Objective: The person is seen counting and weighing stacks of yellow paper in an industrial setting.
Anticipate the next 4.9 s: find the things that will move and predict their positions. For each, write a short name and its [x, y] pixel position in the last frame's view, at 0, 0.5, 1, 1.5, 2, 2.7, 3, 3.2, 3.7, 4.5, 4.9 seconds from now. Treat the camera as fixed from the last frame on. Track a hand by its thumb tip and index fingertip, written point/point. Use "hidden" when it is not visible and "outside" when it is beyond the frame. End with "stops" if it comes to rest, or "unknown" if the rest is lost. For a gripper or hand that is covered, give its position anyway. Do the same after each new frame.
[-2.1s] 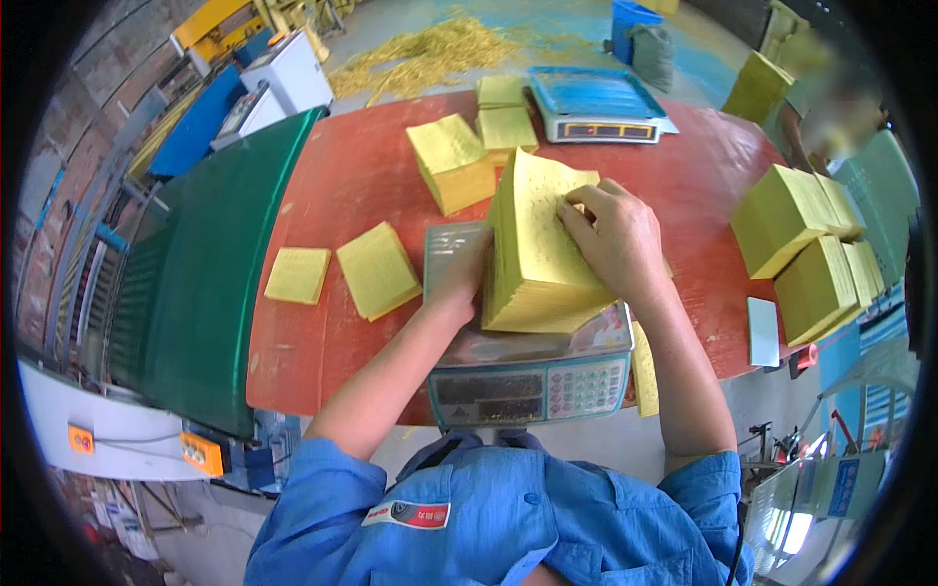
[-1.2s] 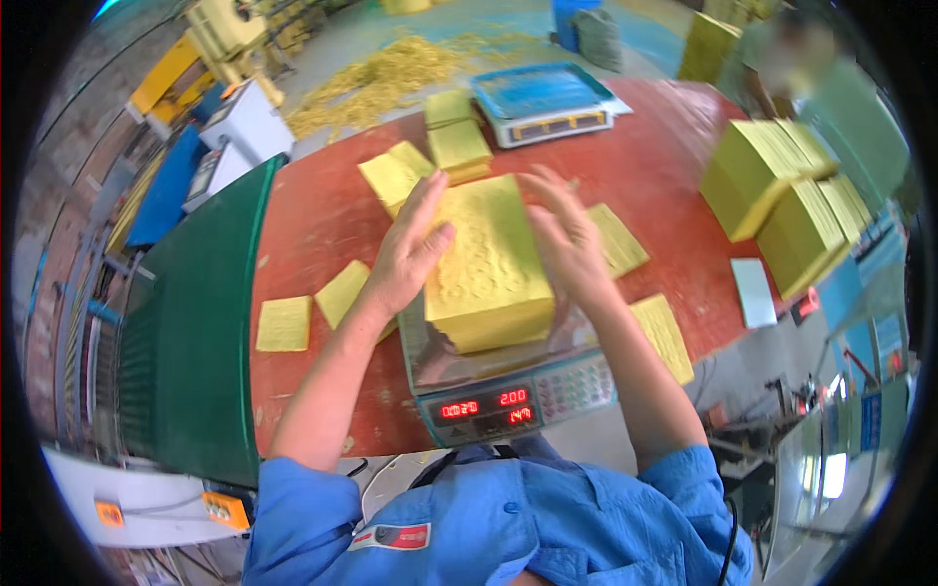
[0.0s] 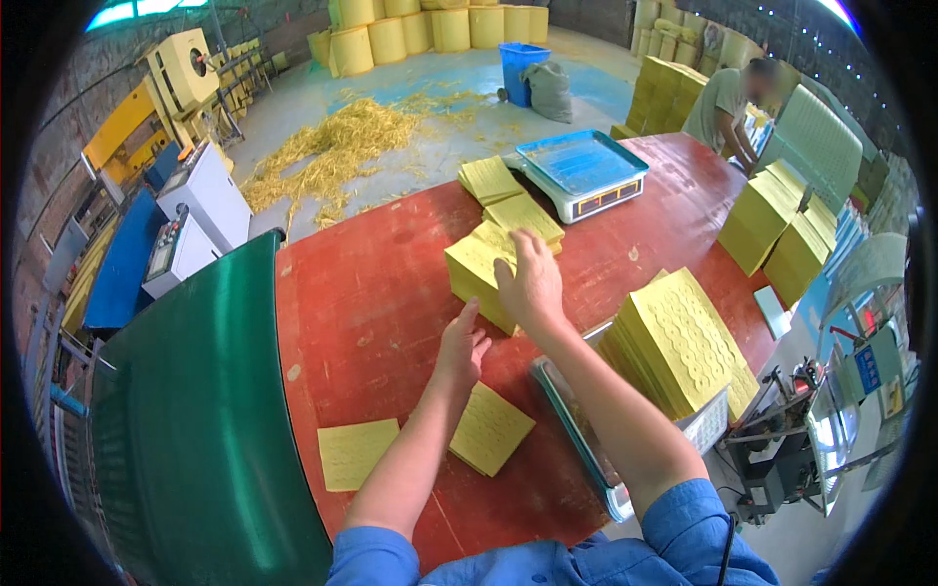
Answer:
thick yellow paper stack: [481, 274] [458, 277] [300, 353] [259, 410] [275, 463] [482, 540] [483, 517] [493, 524] [504, 553] [653, 493] [729, 464]
left hand: [473, 299]/[468, 313] [430, 258]/[445, 268] [282, 354]/[293, 357] [237, 425]/[256, 423] [254, 481]/[271, 474] [477, 565]/[463, 549] [526, 547]/[481, 532] [528, 540]/[493, 519] [448, 580]/[462, 543] [570, 554]/[582, 510] [682, 581]/[685, 498]
right hand: [503, 262]/[516, 238] [476, 262]/[496, 286] [306, 336]/[330, 352] [257, 394]/[282, 390] [272, 451]/[293, 442] [527, 539]/[517, 508] [572, 543]/[560, 539] [566, 531]/[545, 538] [556, 551]/[551, 552] [759, 458]/[681, 472] [816, 413]/[726, 414]

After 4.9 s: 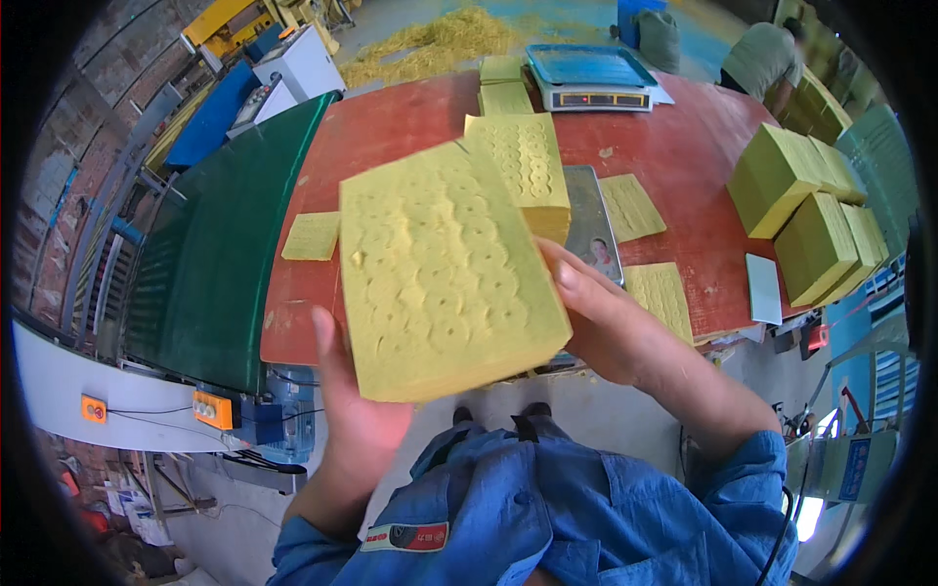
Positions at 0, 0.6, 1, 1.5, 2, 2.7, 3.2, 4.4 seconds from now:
tall yellow paper stack: [525, 168] [525, 168] [525, 168] [525, 168] [525, 168] [518, 226] [514, 174] [514, 174]
thick yellow paper stack: [447, 272] [509, 105] [525, 114] [518, 124] [512, 118] [512, 129] hidden hidden
left hand: [303, 313]/[378, 264] [433, 51]/[465, 81] [471, 66]/[487, 97] [468, 75]/[482, 101] [435, 109]/[456, 113] [440, 125]/[474, 129] [383, 229]/[419, 203] [433, 221]/[442, 173]
right hand: [564, 262]/[503, 244] [591, 52]/[544, 78] [591, 85]/[557, 93] [585, 97]/[551, 125] [606, 126]/[575, 123] [583, 126]/[547, 128] [638, 191]/[603, 158] [595, 251]/[607, 164]

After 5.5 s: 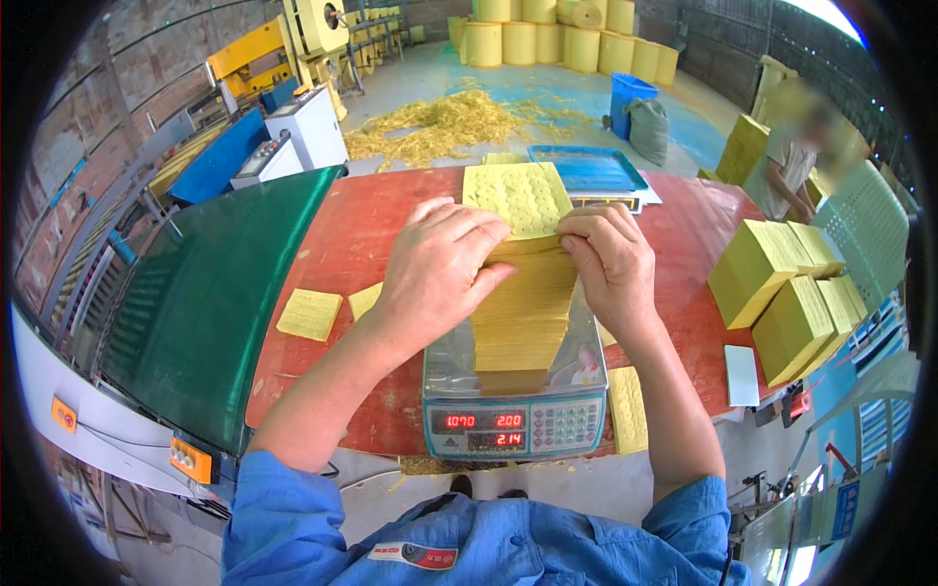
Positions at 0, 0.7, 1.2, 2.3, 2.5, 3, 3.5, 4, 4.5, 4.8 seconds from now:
thin yellow paper bundle: [516, 205] [524, 191] [514, 234] [489, 537] [507, 541] [480, 434] [515, 198] [518, 213] [526, 218] [524, 218]
left hand: [504, 261]/[503, 233] [481, 234]/[486, 219] [451, 264]/[451, 254] [449, 544]/[451, 521] [462, 543]/[469, 522] [438, 482]/[437, 440] [466, 185]/[474, 190] [474, 204]/[475, 214] [485, 211]/[483, 223] [486, 211]/[485, 226]
right hand: [571, 241]/[572, 231] [619, 203]/[618, 186] [570, 246]/[571, 218] [518, 534]/[504, 511] [523, 540]/[514, 515] [537, 491]/[538, 450] [578, 208]/[572, 187] [569, 225]/[572, 206] [578, 237]/[582, 215] [568, 247]/[574, 209]

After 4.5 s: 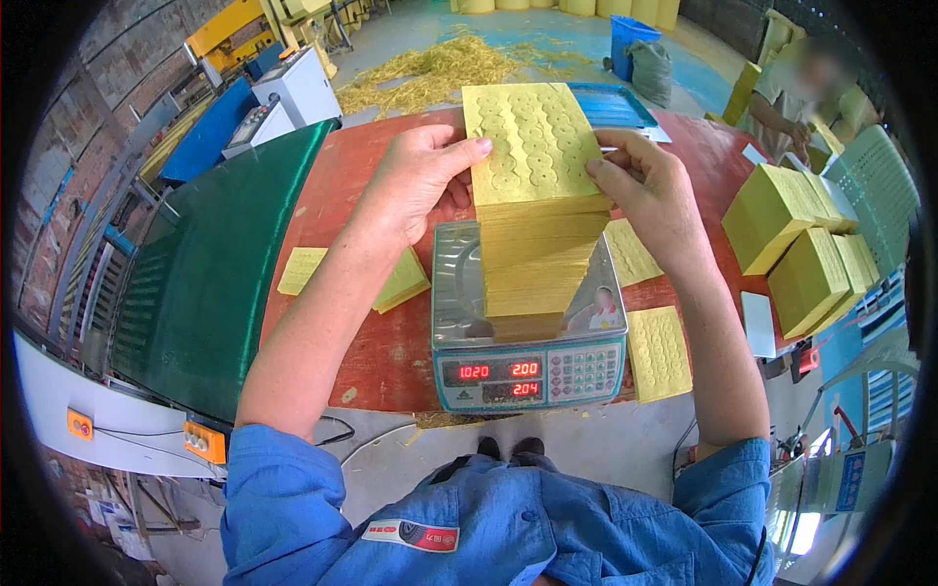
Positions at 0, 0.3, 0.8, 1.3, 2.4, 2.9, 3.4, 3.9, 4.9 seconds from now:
thin yellow paper bundle: [533, 148] [532, 147] [521, 146] [518, 139] [426, 429] [430, 444] [456, 413] [509, 409] [710, 336]
left hand: [487, 141]/[486, 155] [489, 141]/[488, 158] [484, 141]/[481, 163] [461, 122]/[463, 160] [405, 452]/[395, 417] [415, 463]/[416, 435] [442, 436]/[451, 403] [468, 431]/[487, 395] [688, 352]/[681, 349]
right hand: [594, 167]/[596, 144] [583, 177]/[588, 136] [563, 206]/[555, 168] [562, 190]/[556, 164] [483, 454]/[479, 428] [477, 467]/[479, 454] [490, 443]/[498, 400] [534, 450]/[539, 424] [721, 357]/[717, 349]

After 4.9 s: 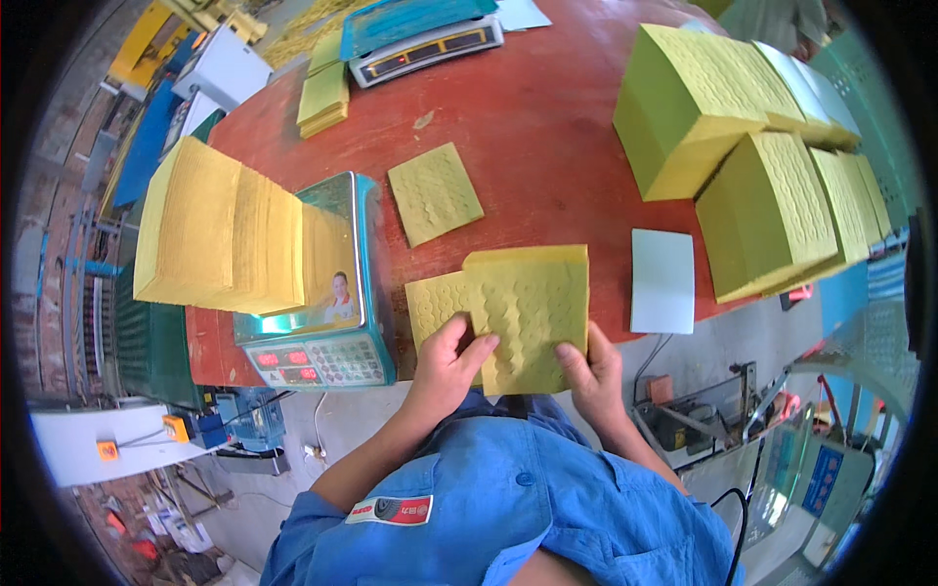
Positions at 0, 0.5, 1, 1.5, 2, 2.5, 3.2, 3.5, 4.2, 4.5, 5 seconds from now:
tall yellow paper stack: [227, 234] [227, 234] [227, 234] [227, 234] [227, 234] [227, 234] [244, 232] [243, 264] [225, 264] [235, 293] [344, 352]
thin yellow paper bundle: [528, 319] [544, 239] [550, 245] stops
left hand: [491, 340]/[489, 331] [506, 271]/[489, 244] [528, 289]/[519, 261] [416, 352]/[410, 332] [268, 399]/[268, 388] [237, 346]/[245, 333] [234, 259]/[257, 238] [226, 277]/[262, 257] [152, 220]/[202, 210] [173, 254]/[216, 242] [233, 302]/[306, 275]
right hand: [555, 347]/[559, 330] [579, 247]/[581, 228] [596, 271]/[603, 239] [458, 346]/[438, 326] [325, 377]/[306, 365] [329, 345]/[318, 327] [305, 269]/[318, 240] [323, 315]/[339, 280] [332, 334]/[356, 308] [345, 345]/[355, 332] [498, 384]/[482, 358]

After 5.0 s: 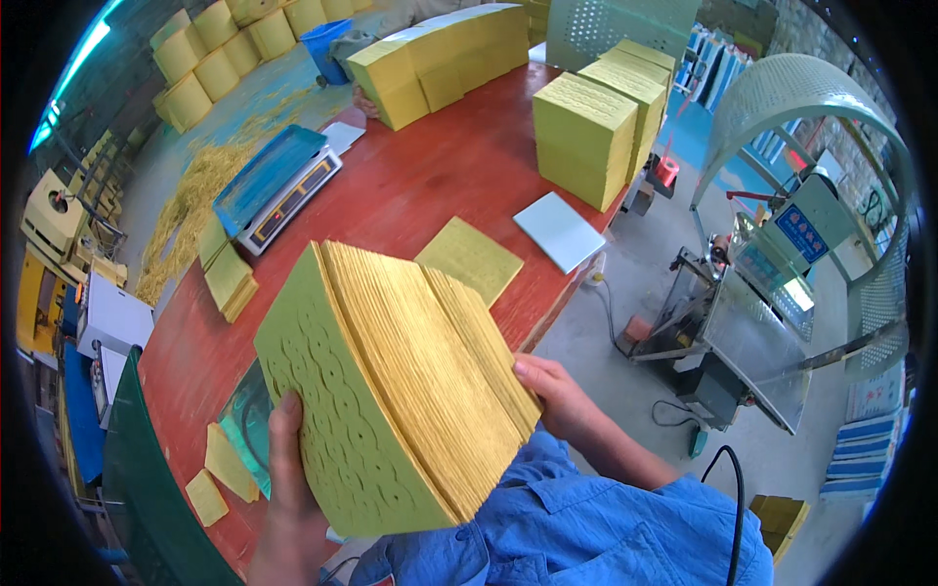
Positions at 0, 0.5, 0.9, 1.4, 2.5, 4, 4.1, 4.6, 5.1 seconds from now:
tall yellow paper stack: [396, 384] [500, 141] [486, 144] [485, 126] [508, 130] [514, 139] [513, 137] [496, 150] [524, 164]
pale blue paper sheets: [558, 231] [558, 231] [558, 231] [558, 231] [561, 242] [509, 253] stops
left hand: [282, 393]/[324, 363] [422, 140]/[432, 149] [435, 140]/[447, 152] [448, 132]/[461, 146] [461, 123]/[477, 136] [475, 128]/[475, 141] [463, 121]/[468, 140] [444, 140]/[468, 154] [477, 185]/[490, 195]
right hand: [514, 362]/[489, 364] [550, 182]/[524, 193] [531, 186]/[512, 193] [545, 203]/[531, 205] [584, 266]/[590, 262] [567, 256]/[562, 250] [576, 229]/[571, 221] [547, 237]/[543, 200] [595, 242]/[595, 222]

